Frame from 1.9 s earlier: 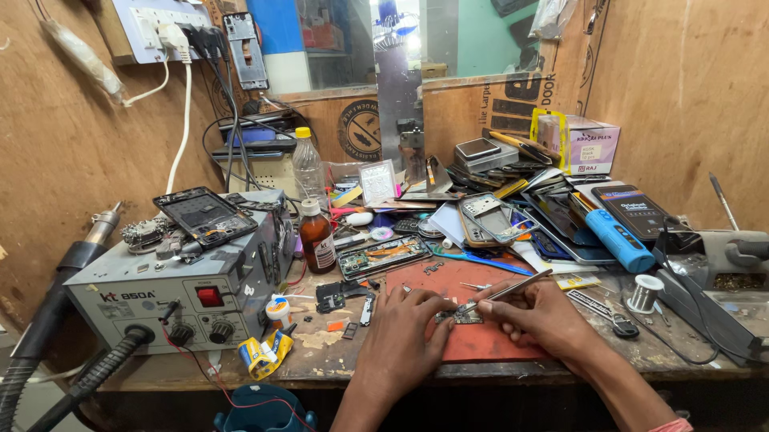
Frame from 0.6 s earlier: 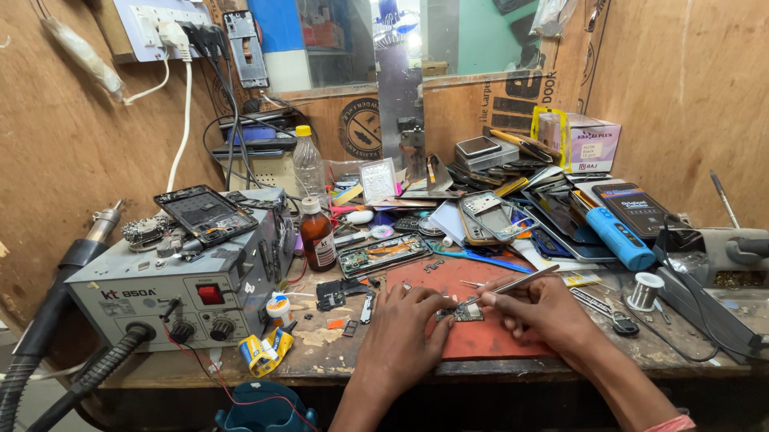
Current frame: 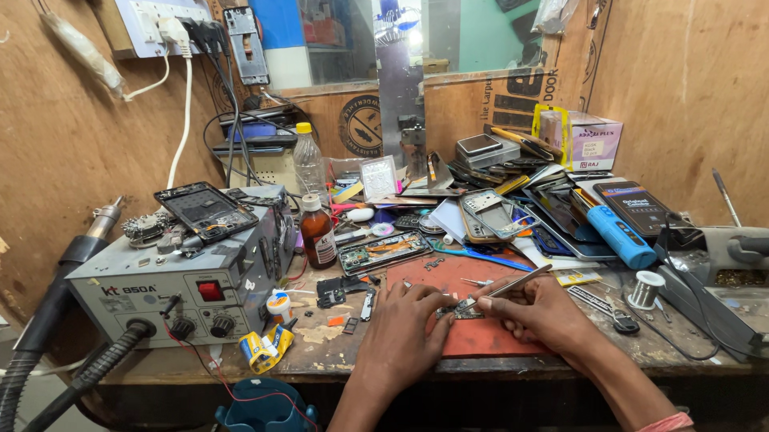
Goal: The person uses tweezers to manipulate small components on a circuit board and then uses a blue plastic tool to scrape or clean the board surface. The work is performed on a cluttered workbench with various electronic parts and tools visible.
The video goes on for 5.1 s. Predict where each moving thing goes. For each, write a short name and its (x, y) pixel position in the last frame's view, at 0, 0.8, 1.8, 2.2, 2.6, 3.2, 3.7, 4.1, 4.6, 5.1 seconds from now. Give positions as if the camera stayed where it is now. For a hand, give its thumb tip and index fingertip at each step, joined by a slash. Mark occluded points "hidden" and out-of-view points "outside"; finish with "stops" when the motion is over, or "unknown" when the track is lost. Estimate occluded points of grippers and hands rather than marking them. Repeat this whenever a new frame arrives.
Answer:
left hand: (449, 319)/(452, 305) (449, 319)/(450, 306) (446, 317)/(450, 304) (448, 317)/(450, 305) (447, 317)/(449, 305) (445, 317)/(446, 303) (445, 318)/(431, 288) (446, 319)/(432, 300) (446, 320)/(437, 295) (450, 318)/(434, 288)

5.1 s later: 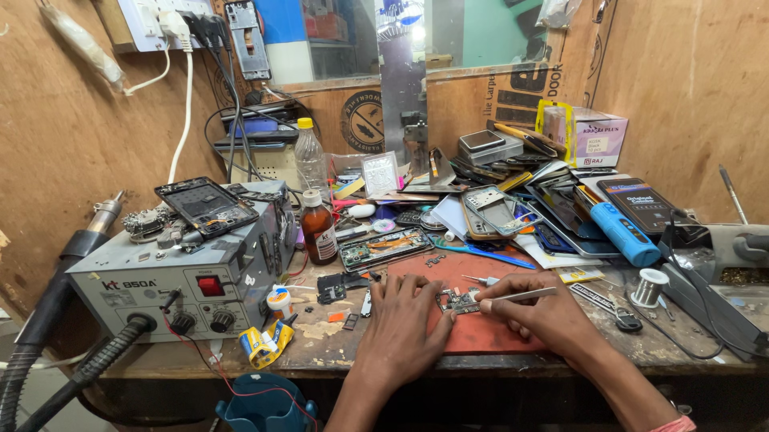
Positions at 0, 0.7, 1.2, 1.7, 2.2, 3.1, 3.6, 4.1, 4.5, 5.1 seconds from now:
metal tweezers: (509, 298) (509, 299) (513, 297) (514, 297) (512, 299) (528, 294) (514, 298) stops
right hand: (485, 307)/(482, 304) (486, 308)/(483, 307) (491, 302)/(485, 300) (490, 303)/(485, 302) (489, 306)/(484, 303) (500, 294)/(493, 292) (490, 302)/(485, 296) stops

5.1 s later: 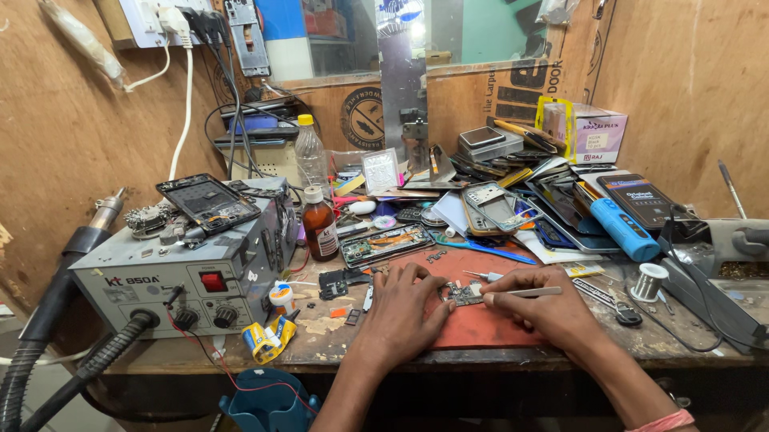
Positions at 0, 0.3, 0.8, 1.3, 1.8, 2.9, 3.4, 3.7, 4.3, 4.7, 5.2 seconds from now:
metal tweezers: (514, 293) (513, 295) (513, 296) (524, 295) (516, 292) (510, 297) (513, 296) (534, 284) (511, 297) stops
right hand: (489, 301)/(485, 297) (492, 300)/(486, 297) (488, 303)/(484, 300) (487, 294)/(491, 300) (491, 295)/(488, 296) (486, 300)/(485, 301) (487, 297)/(485, 298) (504, 283)/(506, 287) (484, 299)/(490, 302) (488, 294)/(487, 294) (485, 301)/(486, 301)

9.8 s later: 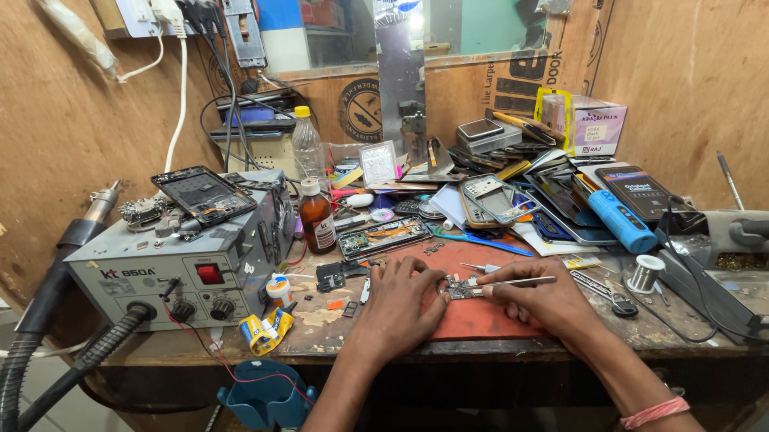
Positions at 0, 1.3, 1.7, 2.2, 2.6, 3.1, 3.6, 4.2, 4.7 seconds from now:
metal tweezers: (509, 282) (508, 261) (518, 258) (511, 265) (508, 264) (505, 265) (508, 263) (503, 269) (503, 270)
small phone circuit board: (464, 288) (461, 289) (450, 295) (439, 293) stops
left hand: (445, 298)/(441, 277) (437, 292)/(450, 259) (430, 298)/(452, 289) (446, 309)/(445, 281) (441, 307)/(436, 255) stops
right hand: (491, 292)/(480, 285) (511, 260)/(498, 263) (505, 266)/(496, 263) (500, 277)/(490, 269) (496, 277)/(486, 267) (495, 276)/(484, 267) (499, 274)/(488, 267) (490, 285)/(482, 274) (491, 284)/(481, 276)

